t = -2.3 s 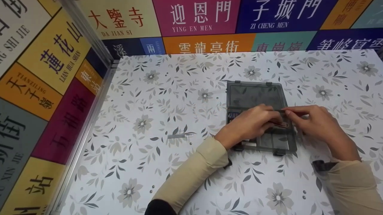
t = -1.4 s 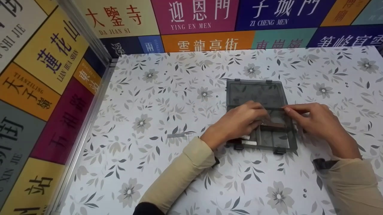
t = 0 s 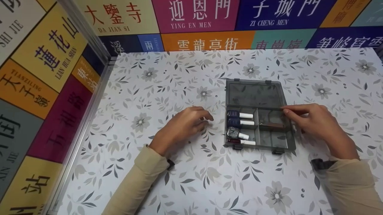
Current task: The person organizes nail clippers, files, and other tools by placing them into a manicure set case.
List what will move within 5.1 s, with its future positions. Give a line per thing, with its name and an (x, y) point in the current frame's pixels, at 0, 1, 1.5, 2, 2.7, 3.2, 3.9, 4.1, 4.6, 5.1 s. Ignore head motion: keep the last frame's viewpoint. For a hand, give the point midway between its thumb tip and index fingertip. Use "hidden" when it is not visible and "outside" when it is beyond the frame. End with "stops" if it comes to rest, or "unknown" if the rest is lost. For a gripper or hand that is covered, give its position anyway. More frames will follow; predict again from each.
left hand: (213, 120) (188, 125) (188, 127) (188, 125) (186, 124) (187, 124) (188, 124) (189, 123) (204, 122) (222, 124)

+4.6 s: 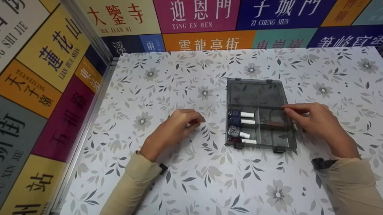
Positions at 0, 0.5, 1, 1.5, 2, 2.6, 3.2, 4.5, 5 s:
left hand: (205, 121) (223, 123) (244, 129) (256, 132) (265, 134) (267, 134) (252, 133) (198, 127) (194, 133)

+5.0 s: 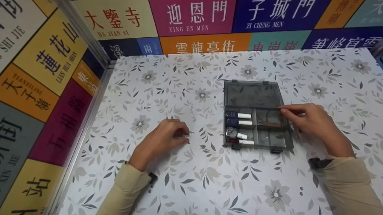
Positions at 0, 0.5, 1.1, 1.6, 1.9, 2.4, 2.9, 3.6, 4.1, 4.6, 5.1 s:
small clear plastic piece: (187, 137) (188, 137) (190, 138) (198, 138) (206, 138) (223, 134) hidden hidden hidden hidden hidden
left hand: (192, 134) (192, 135) (195, 137) (202, 135) (209, 134) (225, 132) (241, 131) (260, 137) (265, 140) (265, 139) (255, 139)

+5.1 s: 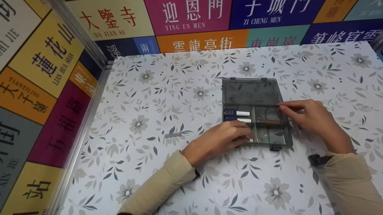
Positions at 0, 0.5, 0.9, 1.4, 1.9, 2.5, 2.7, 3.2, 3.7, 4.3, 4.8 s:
small gray nail file: (173, 136) (173, 136) hidden hidden hidden hidden hidden hidden hidden (193, 128) (200, 125)
left hand: (254, 137) (236, 133) (218, 130) (201, 126) (189, 130) (190, 132) (190, 132) (190, 132) (191, 132) (199, 125) (209, 122)

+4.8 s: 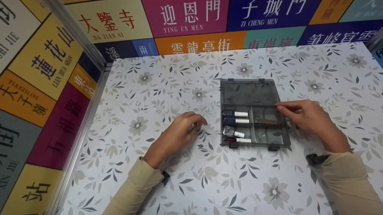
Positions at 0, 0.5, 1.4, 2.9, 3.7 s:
small gray nail file: (198, 126) (213, 126) (243, 127) (277, 131) hidden
left hand: (207, 123) (220, 122) (246, 123) (276, 126) (275, 134)

